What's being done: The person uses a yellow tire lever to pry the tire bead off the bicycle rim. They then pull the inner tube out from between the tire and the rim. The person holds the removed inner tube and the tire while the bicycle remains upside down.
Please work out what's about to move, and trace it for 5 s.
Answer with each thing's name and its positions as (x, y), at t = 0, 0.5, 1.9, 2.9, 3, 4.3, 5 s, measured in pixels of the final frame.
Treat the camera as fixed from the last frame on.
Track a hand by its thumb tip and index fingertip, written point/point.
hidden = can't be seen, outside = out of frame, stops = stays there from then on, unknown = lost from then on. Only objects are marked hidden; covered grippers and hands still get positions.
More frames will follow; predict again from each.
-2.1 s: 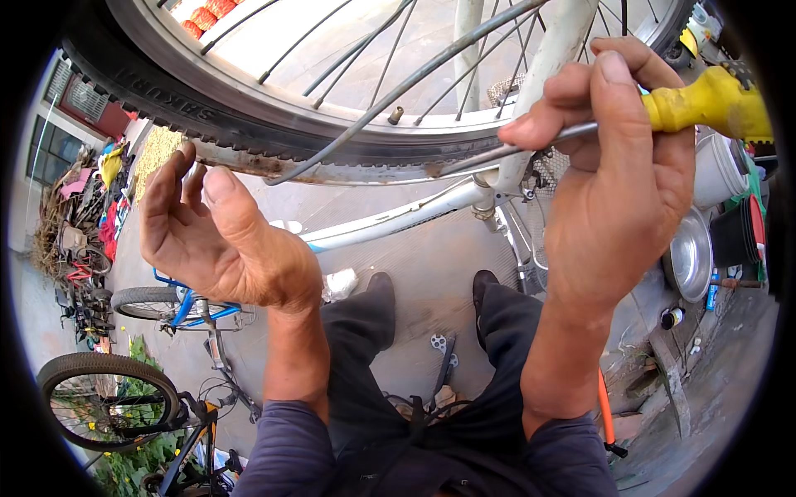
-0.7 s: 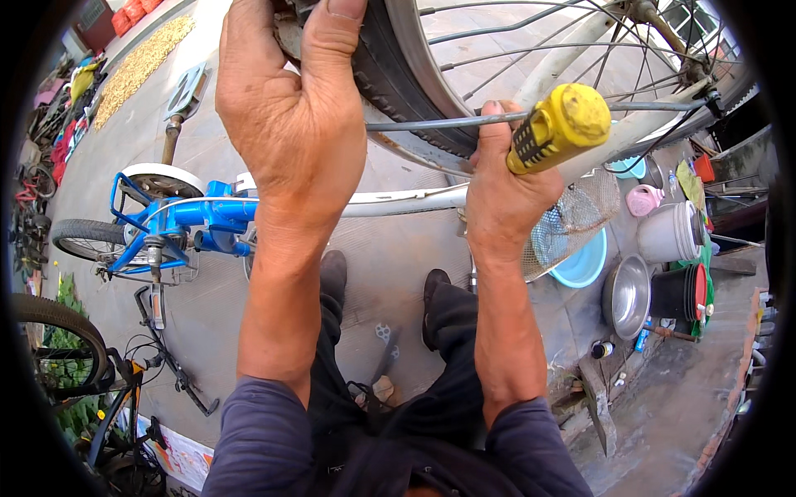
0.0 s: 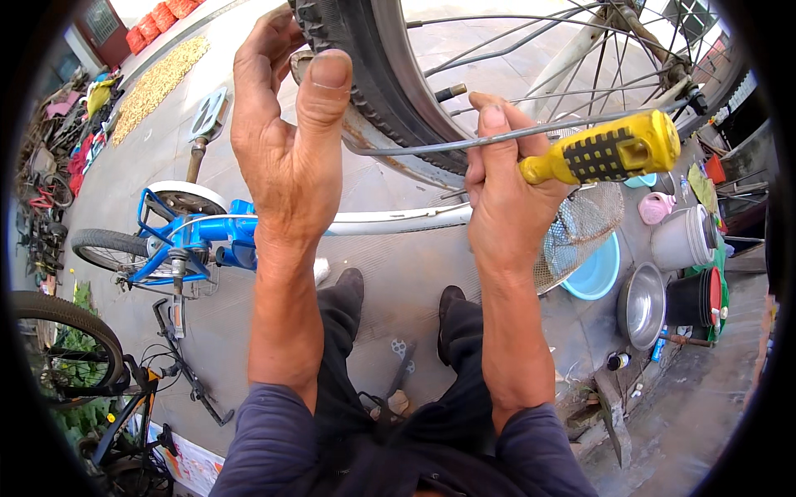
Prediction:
yellow-handled screwdriver: (578, 154) (590, 170) (667, 126) (638, 100) stops
bicycle front wheel with knobby tire: (522, 68) (543, 24) (526, 32) (501, 27) stops
left hand: (345, 57)/(296, 19) (389, 10)/outside (340, 36)/(324, 14) (318, 38)/(308, 17) stops
right hand: (490, 110)/(474, 108) (523, 143)/(518, 161) (713, 155)/(679, 115) (687, 112)/(635, 80) stops

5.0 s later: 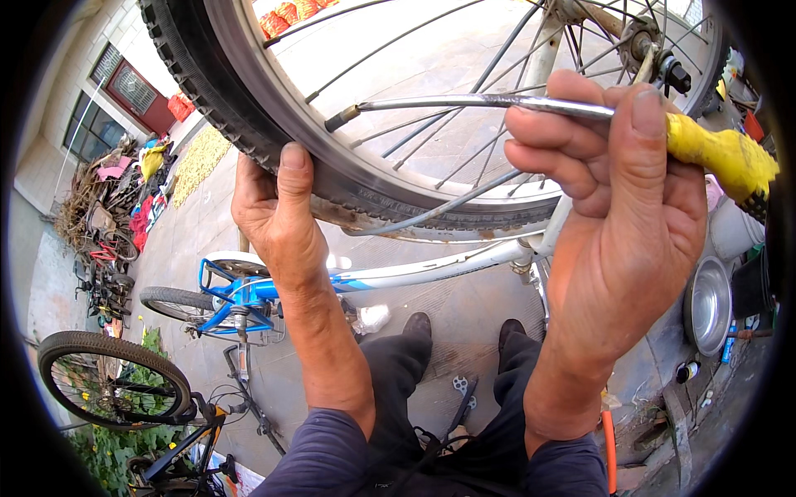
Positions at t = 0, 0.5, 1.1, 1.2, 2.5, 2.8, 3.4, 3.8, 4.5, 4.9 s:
right hand: (656, 107)/(590, 84) (661, 106)/(596, 78) (670, 115)/(595, 73) (671, 115)/(598, 72) unknown

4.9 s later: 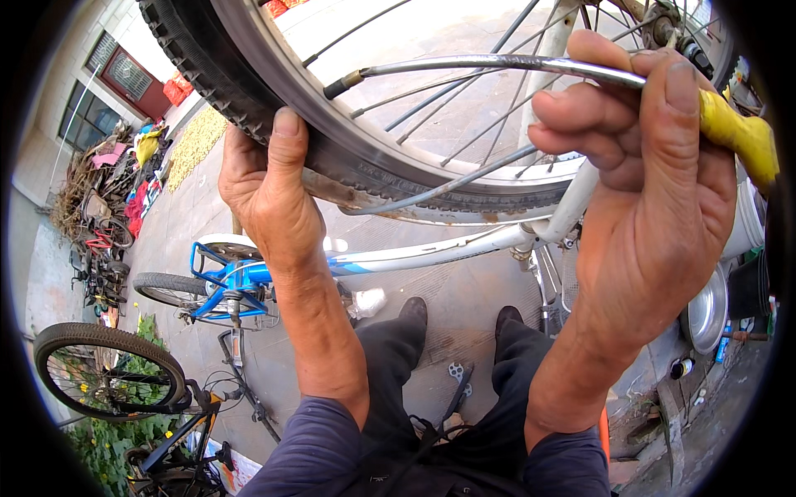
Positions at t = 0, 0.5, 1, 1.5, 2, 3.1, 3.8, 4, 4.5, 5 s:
yellow-handled screwdriver: (609, 75) (609, 76) (609, 74) (609, 73) (610, 72) (632, 76) (610, 71) stops

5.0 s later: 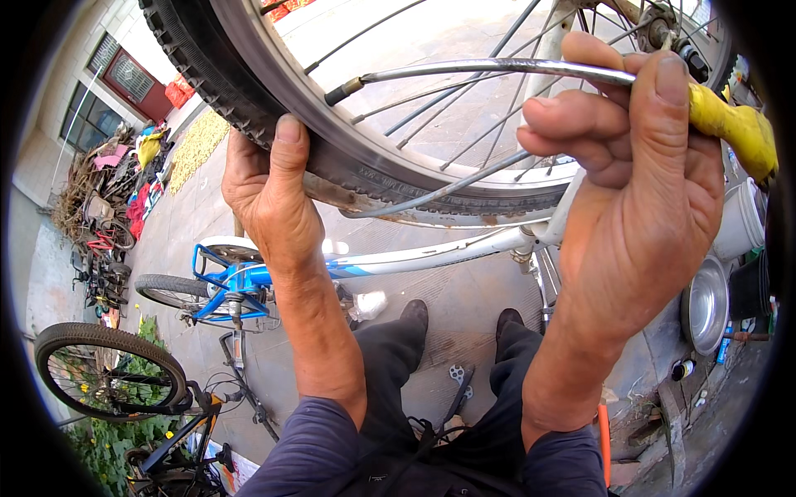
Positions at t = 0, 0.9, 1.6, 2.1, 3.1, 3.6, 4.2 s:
yellow-handled screwdriver: (603, 75) (605, 78) (691, 87) (707, 144) (442, 326) (420, 360) hidden
bicycle front wheel with knobby tire: (450, 72) (447, 71) (456, 84) outside outside outside outside
left hand: (285, 118)/(284, 102) (283, 115)/(283, 98) (259, 128)/(278, 102) (276, 95)/(292, 77) (290, 122)/(286, 95) (231, 35)/(220, 22) outside
right hand: (681, 90)/(593, 52) (691, 105)/(600, 63) (748, 132)/(702, 71) (725, 127)/(694, 119) (438, 325)/(448, 319) (444, 359)/(440, 355) (449, 365)/(446, 360)

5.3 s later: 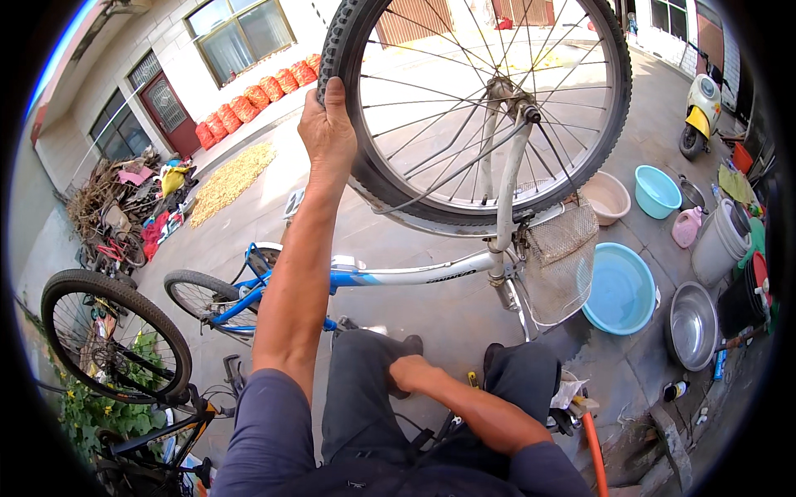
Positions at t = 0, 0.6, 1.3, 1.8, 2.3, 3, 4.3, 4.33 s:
bicycle front wheel with knobby tire: (480, 97) (475, 89) (463, 94) (458, 91) (460, 93) (478, 144) (452, 154) (453, 153)
left hand: (338, 78)/(344, 97) (346, 51)/(349, 72) (350, 45)/(355, 71) (353, 50)/(359, 77) (349, 77)/(361, 102) (352, 85)/(338, 74) (385, 158)/(355, 148) (385, 159)/(356, 150)
right hand: (404, 378)/(403, 378) (411, 239)/(413, 215) outside (358, 3)/outside (336, 12)/outside (402, 264)/(406, 264) (447, 235)/(458, 208) (448, 235)/(458, 208)

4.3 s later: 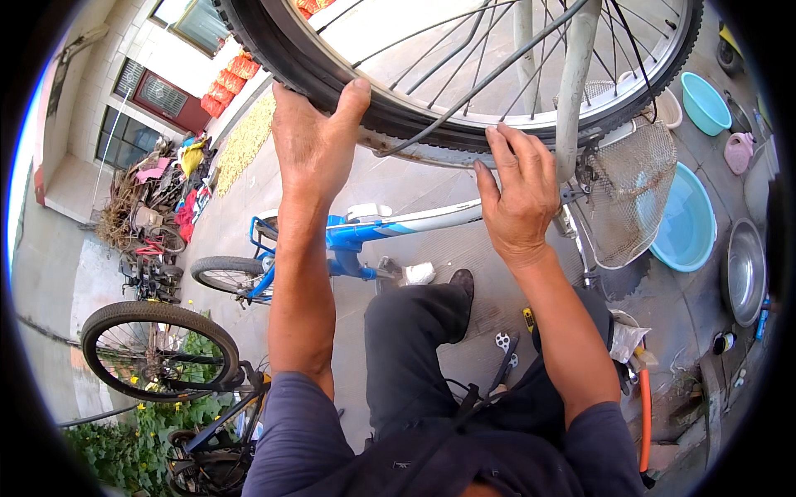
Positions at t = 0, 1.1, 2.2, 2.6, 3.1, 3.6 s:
bicycle front wheel with knobby tire: (470, 52) (470, 63) (480, 20) (478, 15) (473, 19) (474, 24)
left hand: (366, 81)/(329, 78) (309, 52)/(308, 57) (245, 26)/(298, 25) outside/(283, 3) (242, 38)/(296, 41) (233, 28)/(284, 15)
right hand: (484, 167)/(493, 130) (506, 140)/(466, 162) (490, 114)/(514, 85) (493, 40)/(450, 55) (454, 47)/(435, 61) (487, 33)/(429, 56)

